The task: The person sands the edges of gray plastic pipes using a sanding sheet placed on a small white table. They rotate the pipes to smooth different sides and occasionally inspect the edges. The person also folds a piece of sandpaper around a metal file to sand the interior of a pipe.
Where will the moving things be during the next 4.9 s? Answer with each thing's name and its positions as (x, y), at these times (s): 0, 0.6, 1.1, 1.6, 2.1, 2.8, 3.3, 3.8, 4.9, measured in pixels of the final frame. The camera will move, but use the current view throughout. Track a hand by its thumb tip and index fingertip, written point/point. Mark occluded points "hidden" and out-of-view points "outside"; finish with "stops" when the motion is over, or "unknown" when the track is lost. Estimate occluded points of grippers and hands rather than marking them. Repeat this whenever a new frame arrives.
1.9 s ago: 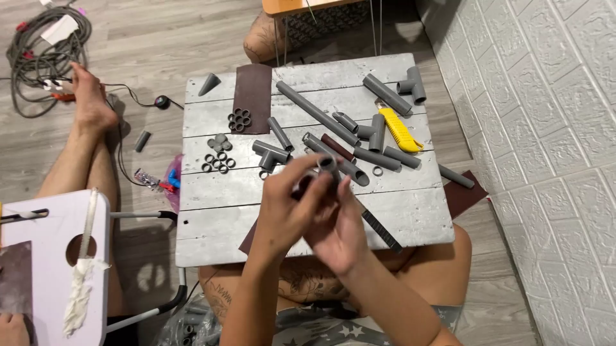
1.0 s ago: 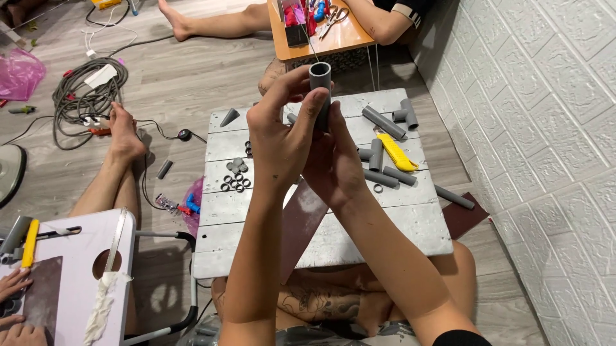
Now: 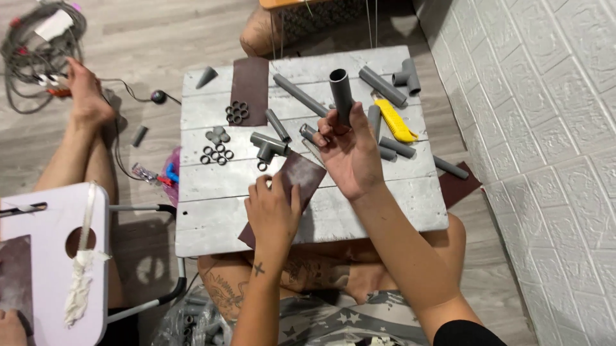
gray pipe with angled tip: (341, 96) (299, 143) (291, 142) (291, 142) (291, 142) (301, 159) (323, 176) (321, 180) (317, 181)
dusty maroon sandpaper sheet: (287, 197) (281, 205) (279, 195) (279, 196) (279, 196) (288, 204) (294, 209) stops
left hand: (297, 188)/(281, 175) (283, 207)/(284, 194) (254, 203)/(262, 216) (422, 273)/(432, 239) (416, 261)/(433, 247) (312, 212)/(297, 190) (327, 227)/(303, 194) stops
right hand: (363, 103)/(339, 111) (307, 185)/(311, 176) (323, 200)/(325, 167) (357, 212)/(299, 224) (426, 203)/(367, 192) (314, 180)/(316, 171) (335, 215)/(329, 197) (332, 214)/(328, 199) (327, 219)/(329, 206)

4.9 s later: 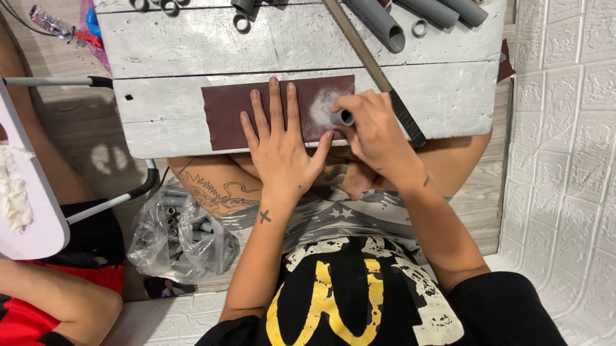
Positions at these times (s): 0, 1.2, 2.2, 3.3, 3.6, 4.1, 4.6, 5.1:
gray pipe with angled tip: (343, 117) (351, 110) (331, 107) (348, 102) (327, 108) (344, 113) (338, 101) (326, 104)
right hand: (329, 124)/(334, 106) (339, 118)/(345, 98) (314, 117)/(319, 93) (333, 113)/(340, 93) (312, 118)/(317, 98) (330, 123)/(336, 103) (322, 108)/(330, 87) (315, 110)/(321, 90)

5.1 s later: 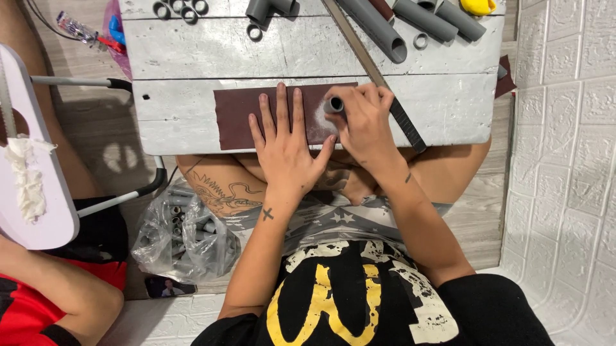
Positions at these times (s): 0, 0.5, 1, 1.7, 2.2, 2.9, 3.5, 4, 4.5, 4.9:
gray pipe with angled tip: (333, 105) (340, 119) (348, 110) (348, 110) (339, 96) (339, 94) (339, 110) (343, 91) (344, 107) (331, 92)
right hand: (320, 113)/(326, 94) (327, 127)/(332, 108) (333, 119)/(340, 99) (334, 118)/(342, 100) (324, 106)/(332, 87) (332, 106)/(332, 87) (332, 121)/(332, 104) (335, 103)/(337, 82) (336, 118)/(338, 101) (327, 105)/(328, 81)

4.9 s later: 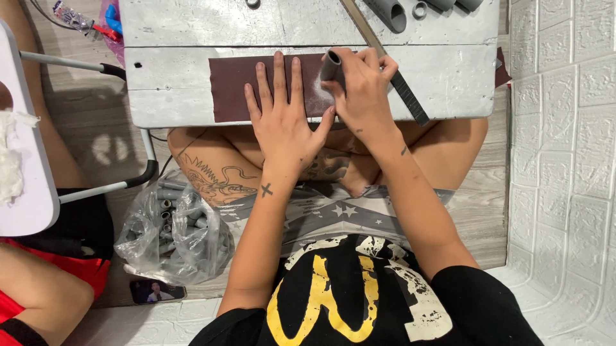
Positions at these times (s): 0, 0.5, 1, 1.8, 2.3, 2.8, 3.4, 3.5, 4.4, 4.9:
gray pipe with angled tip: (330, 66) (354, 70) (328, 70) (329, 54) outside (478, 93) (475, 151) (446, 88) hidden hidden
dusty maroon sandpaper sheet: (284, 86) (284, 83) (282, 82) (277, 78) (288, 59) (282, 58) (290, 56) (289, 53) (297, 32) (296, 35)
left hand: (331, 106)/(294, 60) (333, 102)/(293, 56) (330, 102)/(292, 53) (333, 98)/(296, 47) (339, 84)/(301, 28) (336, 83)/(305, 21) (330, 81)/(302, 23) (338, 82)/(301, 19) (345, 55)/outside (345, 57)/outside
right hand: (326, 82)/(327, 53) (343, 85)/(347, 65) (322, 86)/(324, 56) (318, 69)/(328, 44) (389, 12)/outside (446, 179)/(439, 47) (462, 251)/(466, 38) (435, 164)/outside unknown

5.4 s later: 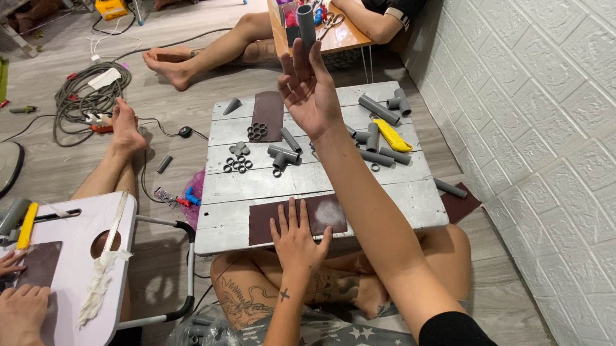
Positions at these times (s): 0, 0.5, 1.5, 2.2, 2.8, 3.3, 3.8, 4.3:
gray pipe with angled tip: (306, 28) (307, 30) (324, 199) (329, 209) (326, 206) (312, 205) (322, 208) (318, 203)
dusty maroon sandpaper sheet: (297, 219) (294, 220) (286, 226) (284, 221) (286, 220) (287, 221) (285, 224) (287, 227)
left hand: (329, 228)/(299, 201) (328, 229)/(300, 203) (325, 241)/(295, 212) (332, 240)/(296, 212) (334, 241)/(299, 212) (331, 243)/(298, 213) (330, 243)/(297, 217) (332, 246)/(298, 219)
right hand: (319, 51)/(309, 43) (318, 51)/(302, 47) (330, 212)/(322, 196) (344, 234)/(337, 215) (341, 230)/(332, 215) (323, 228)/(317, 210) (335, 233)/(330, 215) (327, 226)/(323, 207)

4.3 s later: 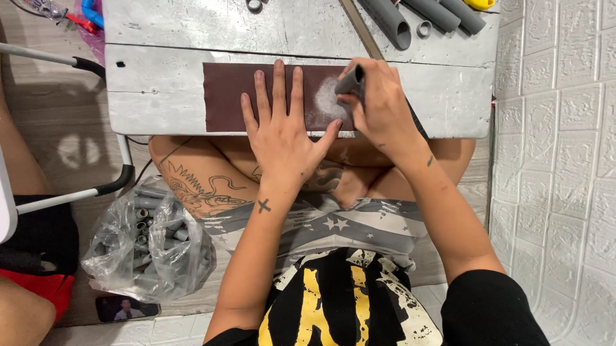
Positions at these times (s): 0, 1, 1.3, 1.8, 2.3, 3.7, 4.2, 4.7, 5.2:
gray pipe with angled tip: (350, 82) (357, 90) (323, 104) (323, 104) (323, 104) (323, 104) (323, 104) (323, 104) (377, 73)
dusty maroon sandpaper sheet: (283, 97) (285, 98) (292, 116) (292, 116) (292, 116) (292, 116) (292, 116) (292, 116) (291, 148)
small white plank table: (300, 31) (300, 31) (300, 31) (300, 31) (300, 31) outside (319, 40) (330, 57) (330, 57)
left hand: (339, 119)/(296, 69) (338, 116)/(296, 64) (315, 101)/(268, 51) (442, 197)/(425, 178) (199, 72)/(178, 45) outside (145, 76)/(89, 51) (180, 83)/(128, 59) (335, 144)/(318, 94)
right hand: (341, 96)/(346, 70) (341, 102)/(352, 78) (398, 137)/(417, 113) (571, 196)/(576, 230) (524, 89)/(539, 49) (481, 18)/outside (485, 95)/(535, 67) (370, 61)/(384, 39) (375, 79)/(381, 51)

